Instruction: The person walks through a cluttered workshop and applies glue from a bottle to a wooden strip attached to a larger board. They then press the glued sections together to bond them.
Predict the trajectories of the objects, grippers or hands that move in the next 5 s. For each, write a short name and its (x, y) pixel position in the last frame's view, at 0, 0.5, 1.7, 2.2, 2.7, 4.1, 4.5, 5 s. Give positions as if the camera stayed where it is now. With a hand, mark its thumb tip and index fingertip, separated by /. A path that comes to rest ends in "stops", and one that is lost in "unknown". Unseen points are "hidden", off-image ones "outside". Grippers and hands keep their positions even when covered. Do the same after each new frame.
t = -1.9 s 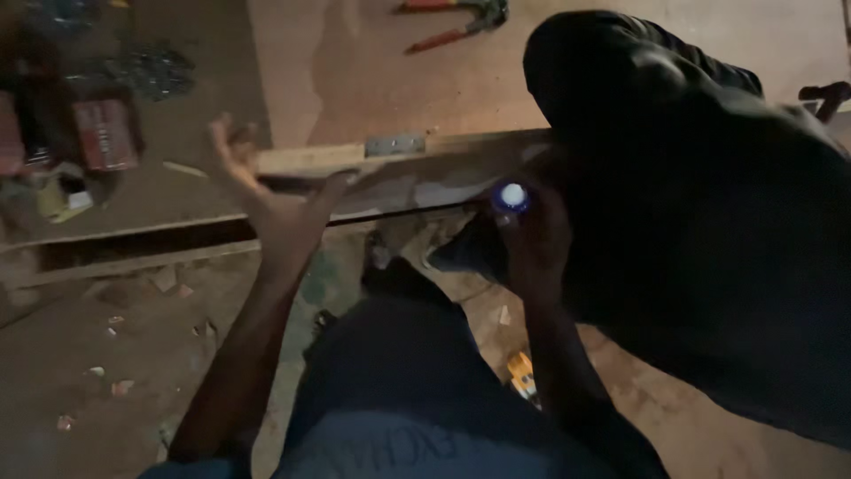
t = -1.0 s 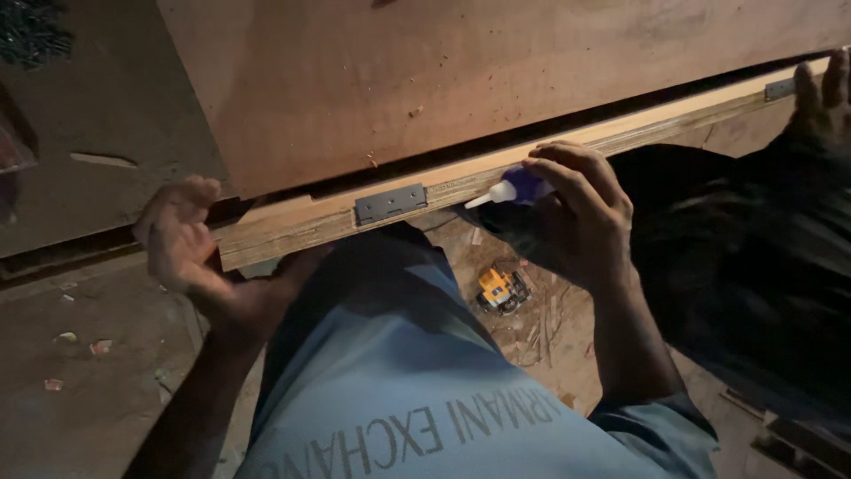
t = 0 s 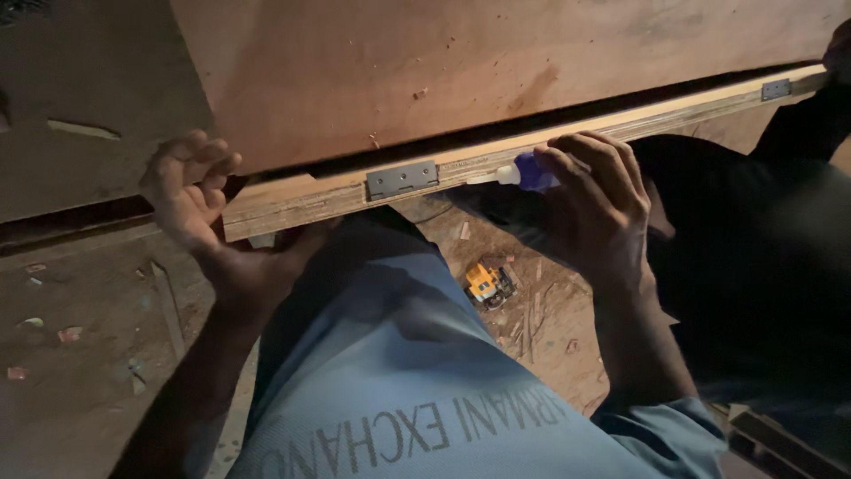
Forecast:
glue bottle with blue top and white nozzle: (536, 170) (535, 171) (512, 176) (398, 202) (367, 209) (390, 208) (390, 201) (388, 199)
plywood panel with metal hinges: (516, 153) (508, 156) (484, 165) (516, 184) (504, 191) (528, 190) (529, 180) (522, 181)
left hand: (334, 216)/(181, 155) (332, 217)/(171, 171) (333, 224)/(168, 175) (326, 223)/(145, 187) (320, 221)/(142, 192) (325, 233)/(189, 179) (322, 219)/(202, 169) (322, 221)/(208, 177)
right hand: (521, 186)/(542, 148) (545, 175)/(542, 147) (528, 168)/(514, 147) (428, 205)/(393, 177) (389, 205)/(357, 186) (404, 223)/(391, 198) (414, 211)/(392, 186) (404, 198)/(387, 180)

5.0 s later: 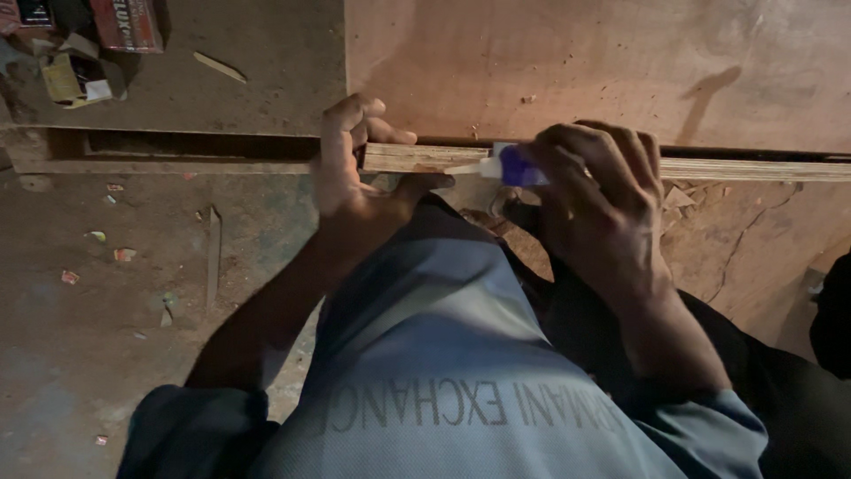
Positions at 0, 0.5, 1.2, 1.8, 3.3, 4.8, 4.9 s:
glue bottle with blue top and white nozzle: (524, 165) (532, 169) (563, 173) (557, 169) (539, 166) (618, 172) (621, 175)
plywood panel with metal hinges: (672, 169) (677, 173) (704, 173) (703, 164) (698, 165) (602, 156) (601, 155)
left hand: (451, 174)/(382, 104) (445, 173)/(392, 96) (445, 169)/(393, 87) (474, 179)/(412, 93) (471, 175)/(397, 81) (479, 184)/(422, 127) (478, 181)/(420, 142)
right hand: (537, 168)/(532, 145) (542, 173)/(540, 145) (568, 178)/(572, 154) (563, 177)/(569, 147) (546, 169)/(545, 149) (624, 181)/(630, 147) (624, 185)/(636, 152)

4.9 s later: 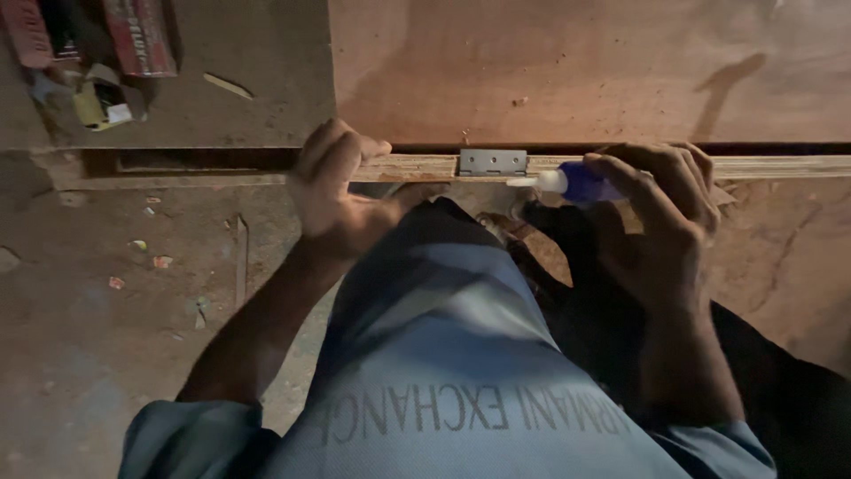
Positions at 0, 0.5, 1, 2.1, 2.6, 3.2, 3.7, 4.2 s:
glue bottle with blue top and white nozzle: (585, 181) (603, 173) (514, 176) (432, 171) (448, 171) (660, 124) (694, 107) (627, 102)
plywood panel with metal hinges: (565, 161) (555, 165) (652, 171) (590, 173) (602, 174) (605, 166) (611, 159) (595, 158)
left hand: (443, 190)/(383, 154) (418, 191)/(392, 150) (399, 188)/(390, 147) (411, 191)/(346, 84) (412, 189)/(347, 87) (417, 188)/(376, 110) (436, 185)/(380, 154) (433, 183)/(383, 153)
right hand: (591, 191)/(597, 157) (592, 175)/(619, 144) (518, 194)/(523, 147) (440, 191)/(426, 153) (465, 192)/(446, 157) (644, 142)/(697, 115) (682, 114)/(732, 90) (552, 182)/(583, 122)

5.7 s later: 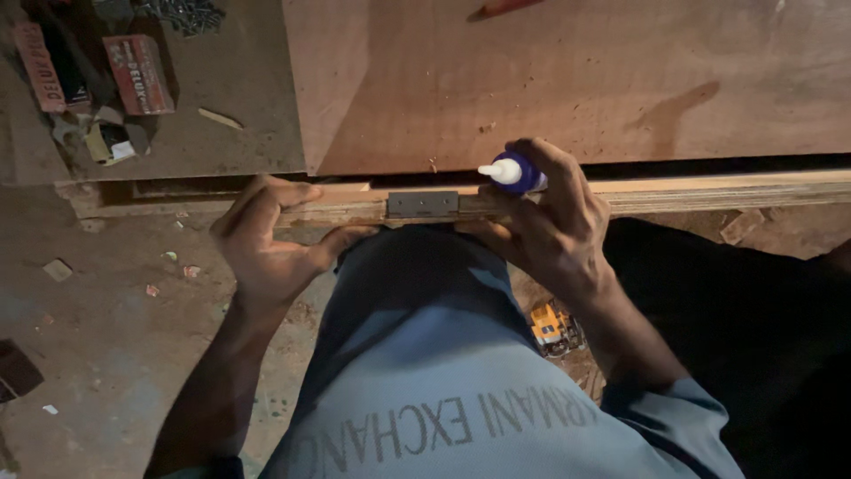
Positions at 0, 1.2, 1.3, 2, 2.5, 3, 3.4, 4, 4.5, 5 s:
glue bottle with blue top and white nozzle: (519, 172) (511, 170) (513, 170) (514, 174) (513, 170) (511, 172) (509, 174) (523, 160) (692, 97) (778, 87)
plywood panel with metal hinges: (614, 194) (607, 213) (607, 213) (607, 215) (605, 217) (606, 216) (612, 206) (631, 208) (586, 202) (576, 193)
left hand: (367, 231)/(312, 196) (366, 230)/(305, 202) (369, 230)/(302, 203) (320, 236)/(311, 199) (326, 236)/(296, 201) (323, 235)/(307, 200) (330, 230)/(296, 196) (367, 231)/(238, 179) (444, 221)/(281, 211) (468, 220)/(310, 193)
right hand: (456, 222)/(483, 183) (461, 221)/(485, 194) (459, 220)/(485, 189) (459, 222)/(489, 192) (461, 221)/(489, 185) (454, 221)/(482, 192) (476, 224)/(484, 188) (499, 223)/(491, 184) (639, 157)/(651, 125) (730, 116)/(733, 105)

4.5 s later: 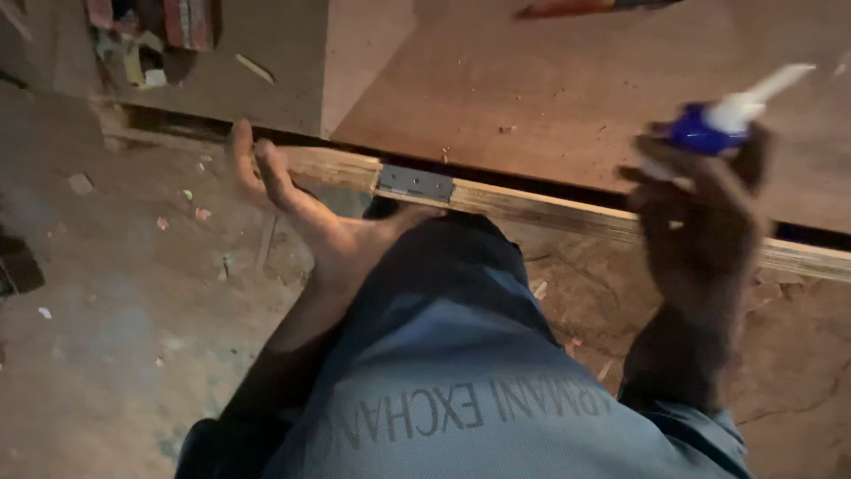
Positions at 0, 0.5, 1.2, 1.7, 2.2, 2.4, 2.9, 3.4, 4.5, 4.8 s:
glue bottle with blue top and white nozzle: (705, 130) (797, 136) (520, 193) (440, 204) (406, 208) (397, 210) (383, 213) (404, 216) (443, 228) (461, 228)
plywood panel with metal hinges: (572, 216) (563, 203) (524, 225) (614, 252) (581, 256) (577, 257) (577, 267) (593, 267) (623, 277) (636, 281)
left hand: (430, 206)/(261, 150) (455, 210)/(293, 138) (412, 207)/(241, 157) (409, 209)/(239, 160) (403, 214)/(234, 161) (404, 216)/(234, 164) (399, 217)/(241, 161) (404, 215)/(242, 158) (406, 212)/(240, 164) (409, 215)/(237, 172)
right hand: (639, 183)/(656, 150) (744, 163)/(750, 151) (524, 205)/(537, 145) (478, 210)/(460, 161) (453, 211)/(438, 168) (446, 213)/(429, 167) (444, 213)/(419, 172) (460, 211)/(440, 173) (488, 223)/(473, 189) (504, 227)/(487, 191)

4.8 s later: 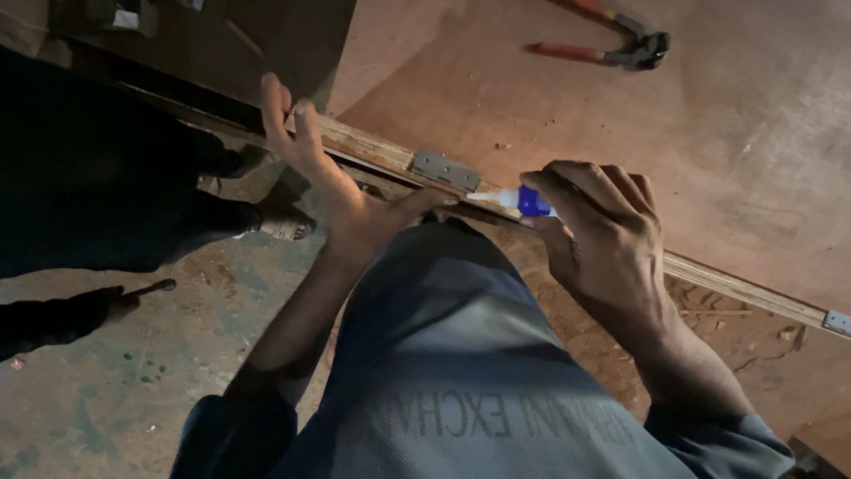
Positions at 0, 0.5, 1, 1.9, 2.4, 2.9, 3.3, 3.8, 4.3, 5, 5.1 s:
glue bottle with blue top and white nozzle: (536, 201) (545, 204) (584, 167) (583, 75) stops
plywood panel with metal hinges: (673, 266) (681, 267) (580, 224) (589, 225) (613, 228) (623, 241) (624, 240) (626, 240) (627, 238) (632, 242) (635, 244)
left hand: (445, 197)/(301, 117) (447, 199)/(304, 111) (453, 202)/(313, 118) (464, 178)/(412, 108) (454, 171)/(422, 115) (469, 186)/(410, 127) (470, 194)/(410, 120) (422, 165)/(418, 121) (449, 186)/(412, 117) (472, 196)/(419, 133) (469, 196)/(417, 134)
right hand: (537, 218)/(532, 181) (541, 223)/(538, 184) (557, 177)/(573, 139) (570, 91)/(582, 56) (627, 161)/(636, 158) (476, 205)/(497, 176) (485, 199)/(505, 184) (494, 202)/(511, 183) (489, 203)/(507, 180) (500, 213)/(504, 179) (507, 215)/(506, 179)

